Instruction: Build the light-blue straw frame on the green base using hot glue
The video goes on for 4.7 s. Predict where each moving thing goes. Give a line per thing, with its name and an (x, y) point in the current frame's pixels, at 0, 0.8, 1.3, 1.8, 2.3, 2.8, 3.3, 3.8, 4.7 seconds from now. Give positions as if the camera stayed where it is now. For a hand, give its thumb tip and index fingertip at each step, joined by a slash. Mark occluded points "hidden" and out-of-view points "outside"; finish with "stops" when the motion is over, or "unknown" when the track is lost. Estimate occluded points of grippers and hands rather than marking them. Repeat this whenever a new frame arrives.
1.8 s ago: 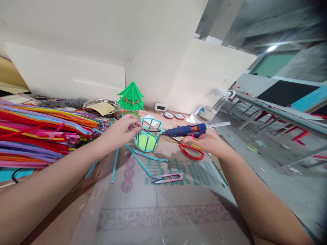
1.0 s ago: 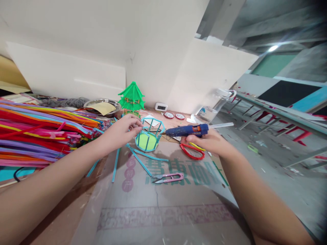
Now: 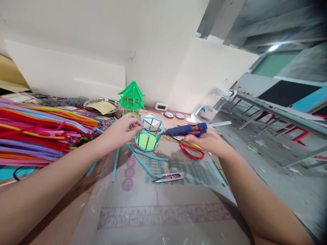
right hand: (182, 136)/(179, 134) (181, 138)/(178, 135) (185, 135)/(183, 135) (183, 135)/(180, 134) (183, 135)/(182, 136) (186, 136)/(183, 137) (185, 134)/(183, 135) (183, 135)/(181, 135) (182, 138)/(185, 138)

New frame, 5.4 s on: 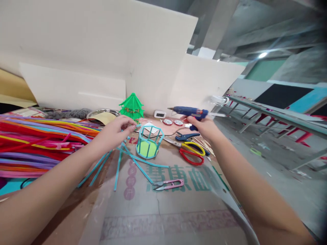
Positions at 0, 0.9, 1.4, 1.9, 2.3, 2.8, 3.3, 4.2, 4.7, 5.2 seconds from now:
dark blue hot glue gun: (190, 112) (165, 124) stops
short light-blue straw piece: (140, 126) (149, 126) (157, 135) (156, 136) (151, 140) (150, 141) (150, 141) (151, 140) hidden hidden
left hand: (137, 127)/(136, 129) (144, 127)/(140, 130) (153, 139)/(149, 140) (155, 138)/(152, 139) (146, 139)/(146, 137) (147, 140)/(146, 140) (147, 140)/(146, 141) (147, 140)/(146, 140) (162, 142)/(159, 132) (153, 146)/(157, 133)
right hand: (186, 117)/(184, 120) (179, 120)/(179, 120) (163, 135)/(160, 135) (158, 138)/(158, 138) (159, 138)/(156, 140) (157, 141)/(154, 143) (157, 140)/(155, 142) (158, 139)/(155, 139) (164, 147)/(165, 149) (156, 154)/(154, 157)

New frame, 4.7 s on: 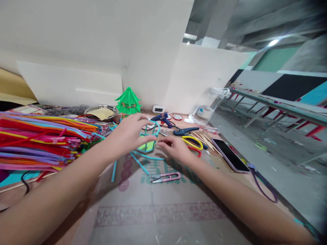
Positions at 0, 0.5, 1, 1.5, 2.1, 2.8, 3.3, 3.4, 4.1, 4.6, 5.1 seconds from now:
left hand: (155, 135)/(153, 125) (148, 139)/(152, 127) (149, 136)/(154, 133) (149, 136)/(152, 135) (149, 137)/(152, 138) (146, 143)/(142, 116) (148, 148)/(141, 121) stops
right hand: (160, 140)/(161, 143) (152, 147)/(151, 150) (154, 146)/(153, 145) (153, 146)/(151, 148) (153, 146)/(151, 148) (156, 144)/(157, 145) (163, 139)/(160, 137) (162, 138)/(157, 133) (158, 146)/(155, 132) (157, 148)/(154, 136) (158, 131)/(152, 127)

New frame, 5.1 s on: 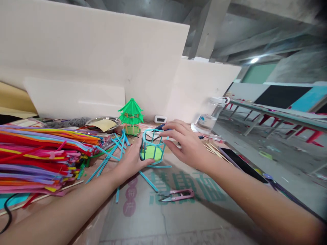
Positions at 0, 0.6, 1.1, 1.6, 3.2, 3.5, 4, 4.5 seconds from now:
right hand: (166, 141)/(160, 137) (161, 145)/(158, 143) (161, 146)/(157, 146) (162, 145)/(156, 146) (167, 147)/(161, 142) (168, 146)/(162, 142) (161, 147)/(159, 146) (160, 147)/(159, 147)

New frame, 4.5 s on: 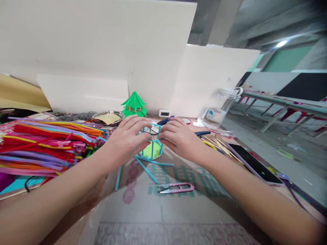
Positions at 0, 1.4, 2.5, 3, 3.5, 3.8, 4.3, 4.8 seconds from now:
light-blue frame with green base: (151, 142) (151, 142) (152, 142) (154, 134) (156, 134) (157, 135) (158, 136) (154, 139)
left hand: (148, 139)/(153, 138) (148, 140)/(153, 139) (145, 150)/(145, 129) (145, 145)/(146, 123) (146, 143)/(146, 122) (142, 142)/(146, 123) (141, 142)/(146, 127) (145, 144)/(142, 132)
right hand: (160, 139)/(159, 140) (159, 141)/(158, 141) (167, 145)/(163, 137) (167, 131)/(163, 131) (168, 129)/(164, 128) (170, 128)/(165, 127) (170, 128)/(164, 126) (166, 139)/(166, 135)

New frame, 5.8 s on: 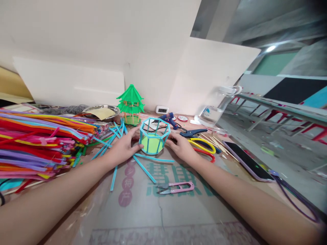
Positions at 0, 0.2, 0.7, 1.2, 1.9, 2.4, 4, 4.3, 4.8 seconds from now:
light-blue frame with green base: (154, 136) (156, 137) (159, 135) (158, 134) (161, 134) (157, 139) stops
left hand: (143, 145)/(142, 128) (142, 144)/(142, 127) (144, 143)/(141, 132) (147, 152)/(148, 148) (142, 137)/(141, 140) (152, 140)/(152, 129) unknown
right hand: (166, 140)/(162, 139) (165, 141)/(160, 137) (165, 138)/(162, 134) (165, 138)/(162, 134) (165, 138)/(162, 133) (166, 139)/(161, 132) (167, 138)/(163, 131) (169, 137)/(165, 130) (169, 136)/(166, 130)

